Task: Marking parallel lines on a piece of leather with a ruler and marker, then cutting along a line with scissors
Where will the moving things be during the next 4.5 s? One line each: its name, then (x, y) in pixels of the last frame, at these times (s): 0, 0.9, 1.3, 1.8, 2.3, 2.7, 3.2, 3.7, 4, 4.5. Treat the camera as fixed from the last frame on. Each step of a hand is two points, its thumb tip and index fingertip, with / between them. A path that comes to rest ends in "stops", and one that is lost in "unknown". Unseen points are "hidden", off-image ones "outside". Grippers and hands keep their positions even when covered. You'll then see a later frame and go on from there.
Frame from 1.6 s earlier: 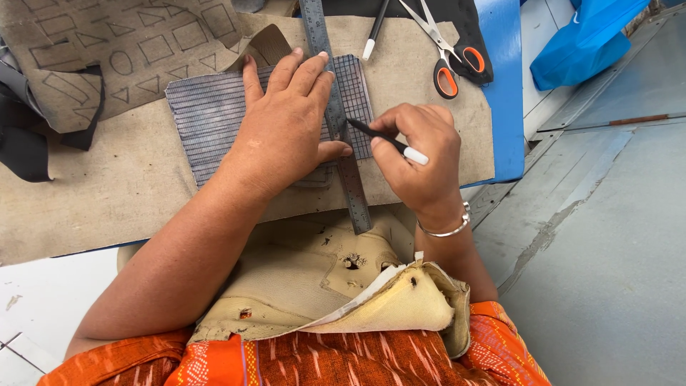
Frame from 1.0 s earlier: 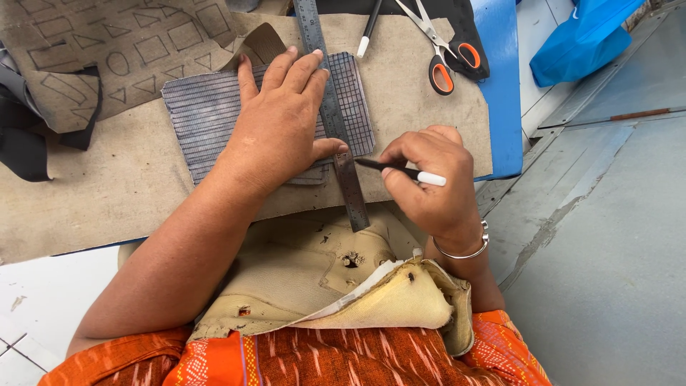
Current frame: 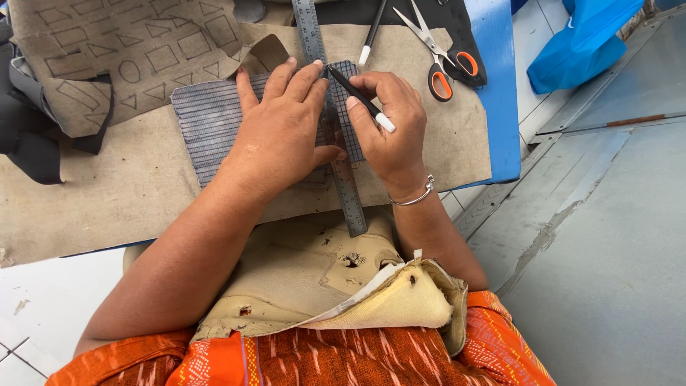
black marker with white cap: (360, 98) (395, 175) (378, 110) (355, 98) (378, 150) (392, 176) (365, 106) (351, 100) (362, 125) (378, 171)
right hand: (354, 100)/(353, 86) (384, 176)/(380, 174) (369, 109)/(369, 97) (349, 102)/(348, 88) (370, 149)/(368, 145) (381, 176)/(377, 173) (356, 106)/(356, 94) (344, 101)/(344, 91) (353, 124)/(352, 117) (371, 171)/(367, 167)

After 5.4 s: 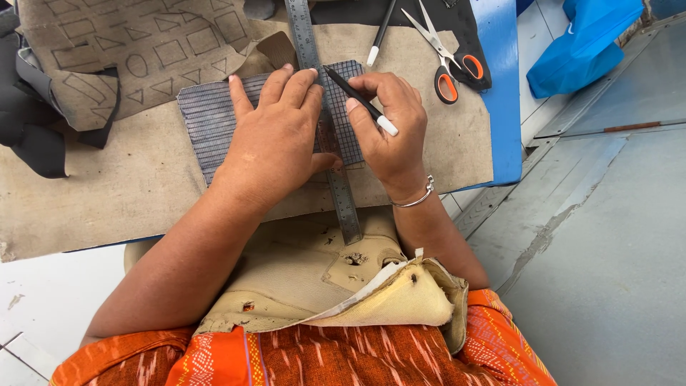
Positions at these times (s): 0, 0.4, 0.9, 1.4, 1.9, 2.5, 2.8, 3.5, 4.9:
black marker with white cap: (361, 101) (357, 100) (362, 117) (392, 175) (378, 123) (370, 94) (371, 103) (374, 89) (359, 109)
grey leather piece with grid lines: (214, 127) (214, 127) (214, 127) (214, 127) (214, 127) (210, 127) (217, 119) (294, 124) (212, 116)
beige sheet with drawn shapes: (141, 50) (141, 50) (141, 50) (141, 50) (141, 50) (141, 50) (141, 50) (125, 34) (123, 46)
left hand: (336, 167)/(317, 88) (335, 167)/(315, 88) (336, 168)/(315, 88) (338, 168)/(315, 88) (332, 170)/(313, 89) (334, 168)/(313, 92) (335, 167)/(319, 88) (304, 78)/(246, 14) (331, 169)/(316, 79)
right hand: (353, 102)/(352, 88) (350, 102)/(349, 90) (353, 117)/(352, 109) (382, 175)/(377, 173) (371, 123)/(369, 112) (357, 95)/(353, 63) (353, 119)/(352, 94) (363, 115)/(359, 81) (355, 116)/(354, 94)

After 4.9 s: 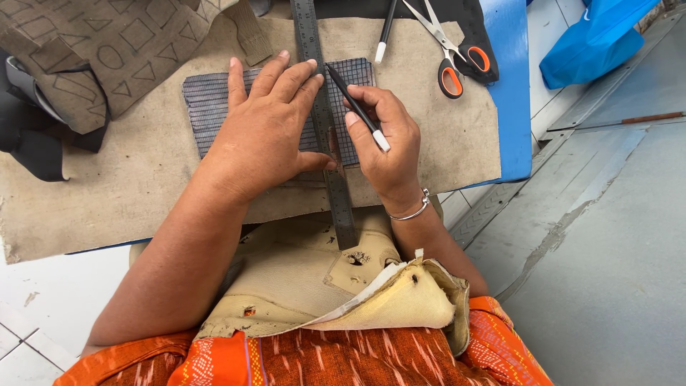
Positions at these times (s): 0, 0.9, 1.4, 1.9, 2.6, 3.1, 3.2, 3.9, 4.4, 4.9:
black marker with white cap: (357, 107) (373, 152) (381, 171) (392, 151) (354, 102) (357, 121) (364, 134) (390, 166) (355, 104) (349, 105)
right hand: (354, 114)/(351, 92) (366, 152)/(361, 144) (376, 174)/(366, 167) (381, 143)/(378, 137) (347, 105)/(347, 91) (351, 121)/(350, 112) (354, 132)/(355, 124) (378, 165)/(375, 161) (349, 112)/(347, 87) (345, 112)/(342, 88)

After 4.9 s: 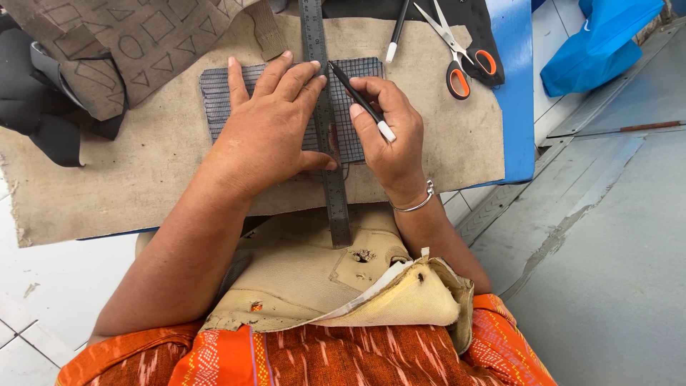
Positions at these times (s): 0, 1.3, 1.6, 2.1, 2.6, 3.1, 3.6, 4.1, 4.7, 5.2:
black marker with white cap: (361, 101) (359, 105) (371, 140) (387, 177) (364, 100) (358, 101) (361, 116) (379, 168) (369, 108) (355, 103)
left hand: (333, 170)/(318, 77) (336, 167)/(318, 75) (335, 168)/(316, 76) (337, 169)/(317, 77) (331, 172)/(314, 80) (330, 174)/(312, 83) (331, 173)/(312, 82) (331, 175)/(312, 82) (328, 176)/(305, 84) (329, 173)/(311, 82)
right hand: (358, 107)/(355, 84) (352, 112)/(350, 88) (364, 144)/(359, 131) (381, 179)/(371, 172) (360, 106)/(357, 83) (354, 107)/(350, 86) (358, 120)/(352, 104) (372, 171)/(364, 160) (364, 112)/(361, 92) (350, 109)/(348, 86)

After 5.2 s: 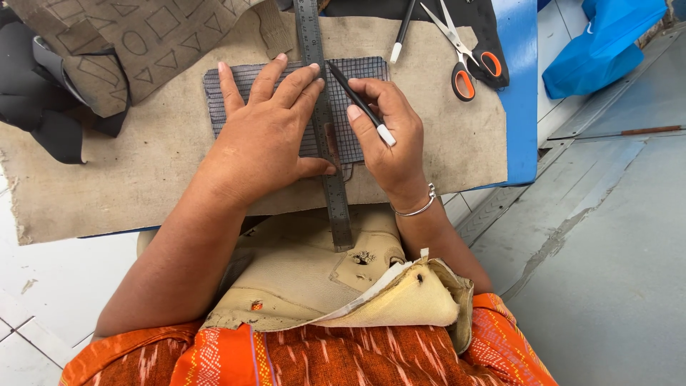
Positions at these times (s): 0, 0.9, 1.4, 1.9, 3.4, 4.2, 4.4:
black marker with white cap: (360, 103) (379, 163) (389, 127) (355, 101) (385, 168) (352, 99) (350, 100)
right hand: (355, 108)/(353, 85) (370, 165)/(364, 157) (384, 127)/(375, 112) (350, 104)/(347, 83) (373, 167)/(365, 164) (347, 102)/(343, 84) (344, 102)/(342, 86)

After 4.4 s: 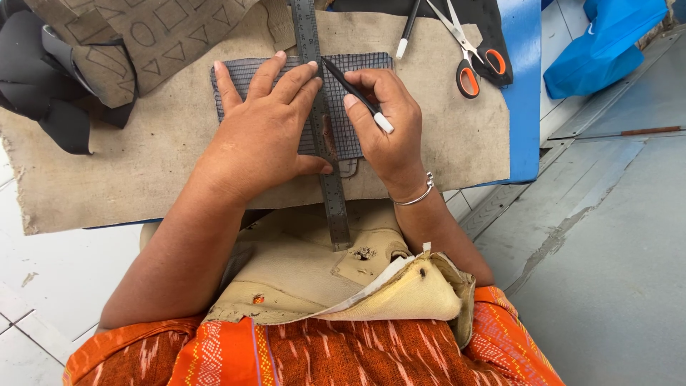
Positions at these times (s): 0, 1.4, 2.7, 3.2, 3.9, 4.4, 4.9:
black marker with white cap: (357, 94) (367, 96) (376, 167) (379, 109) (354, 96) (365, 142) (384, 146)
right hand: (351, 97)/(349, 81) (364, 98)/(359, 82) (368, 166)/(364, 164) (373, 108)/(369, 95) (347, 96)/(347, 83) (359, 137)/(356, 135) (373, 143)/(368, 138)

